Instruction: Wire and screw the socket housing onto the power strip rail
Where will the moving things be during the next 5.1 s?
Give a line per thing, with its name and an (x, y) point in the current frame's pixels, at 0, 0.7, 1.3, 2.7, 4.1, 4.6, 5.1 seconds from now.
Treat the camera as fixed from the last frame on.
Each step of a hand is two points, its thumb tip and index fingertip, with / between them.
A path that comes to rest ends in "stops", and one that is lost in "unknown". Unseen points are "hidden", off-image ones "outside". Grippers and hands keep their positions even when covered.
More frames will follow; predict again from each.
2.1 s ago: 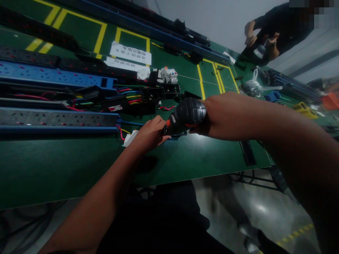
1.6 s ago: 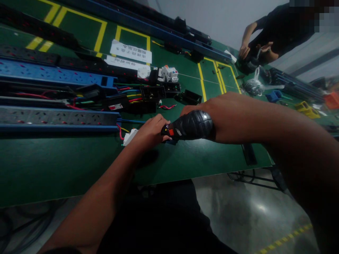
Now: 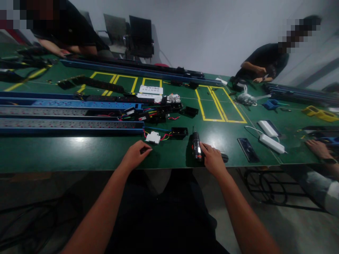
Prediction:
black socket housing: hidden hidden (154, 124) (156, 132) stops
small black bracket: (146, 156) (146, 156) (146, 156) (146, 156) (143, 156) (148, 149) (152, 143)
left hand: (150, 148)/(150, 148) (150, 122)/(149, 121) (149, 126)/(151, 126) (147, 135)/(150, 134) (145, 155)/(147, 150) (145, 152)/(146, 154) (152, 144)/(151, 144)
right hand: (208, 155)/(199, 142) (177, 166)/(172, 158) (156, 142)/(159, 135) (158, 139)/(160, 129) stops

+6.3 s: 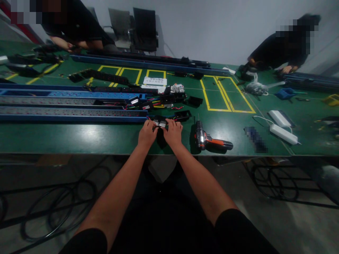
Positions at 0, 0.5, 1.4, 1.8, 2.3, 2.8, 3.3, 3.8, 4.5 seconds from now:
left hand: (157, 128)/(157, 126) (157, 127)/(159, 126) (156, 127)/(156, 125) (157, 127)/(156, 122) (157, 127)/(160, 114) (156, 127)/(160, 115) (156, 127)/(159, 115) (156, 128)/(159, 117) (160, 143)/(163, 140)
right hand: (163, 126)/(166, 119) (163, 126)/(166, 119) (163, 126)/(166, 119) (164, 127)/(166, 117) (164, 126)/(166, 117) (163, 126)/(162, 114) (163, 126)/(163, 115) (168, 132)/(168, 121) (209, 144)/(207, 132)

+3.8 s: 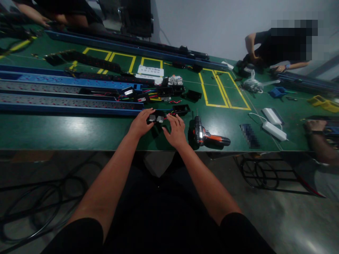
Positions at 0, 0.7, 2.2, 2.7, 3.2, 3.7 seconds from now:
black and orange cordless drill: (205, 135) (204, 135) (199, 162) stops
left hand: (153, 122)/(156, 110) (157, 139)/(160, 135) (162, 140)/(160, 140) (161, 142)/(159, 141) (162, 142)/(160, 141) (164, 146)/(163, 143)
right hand: (165, 127)/(166, 115) (206, 140)/(205, 128) (190, 168)/(193, 168) (192, 165)/(192, 164) (191, 166)/(193, 167) (191, 167)/(192, 168)

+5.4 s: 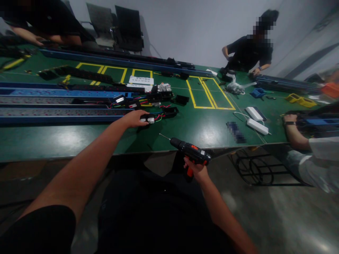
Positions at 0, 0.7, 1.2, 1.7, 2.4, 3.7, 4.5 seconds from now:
black and orange cordless drill: (192, 154) (173, 145) (167, 143) stops
small screw: (160, 134) (154, 122) hidden hidden hidden hidden hidden
right hand: (184, 158)/(185, 161) (165, 152)/(165, 148) (161, 150)/(161, 151) stops

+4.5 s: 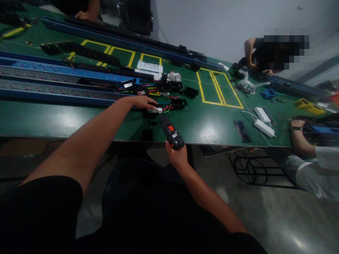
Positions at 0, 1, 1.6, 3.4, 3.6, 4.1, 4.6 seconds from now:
black and orange cordless drill: (172, 135) (178, 151) (179, 150) (182, 153) (185, 153) stops
small screw: hidden (154, 123) (155, 125) (157, 120) (161, 120) stops
left hand: (157, 108)/(158, 106) (153, 117)/(152, 118) (155, 120)/(152, 121) (154, 126)/(152, 123) (156, 127)/(156, 122) (151, 116)/(150, 115) (152, 111)/(150, 111)
right hand: (166, 142)/(167, 142) (169, 159)/(171, 162) (170, 158)/(171, 162) (172, 159)/(171, 164) (174, 158)/(174, 162) stops

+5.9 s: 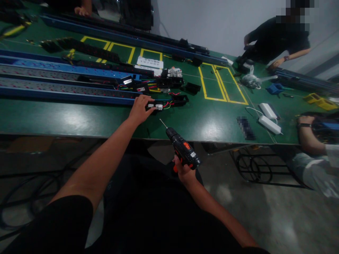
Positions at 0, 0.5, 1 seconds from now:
black and orange cordless drill: (183, 150) (185, 142) (183, 144)
small screw: (160, 119) (162, 112) (161, 117)
right hand: (174, 156)/(173, 160) (175, 147)/(175, 151) (173, 149)/(174, 153)

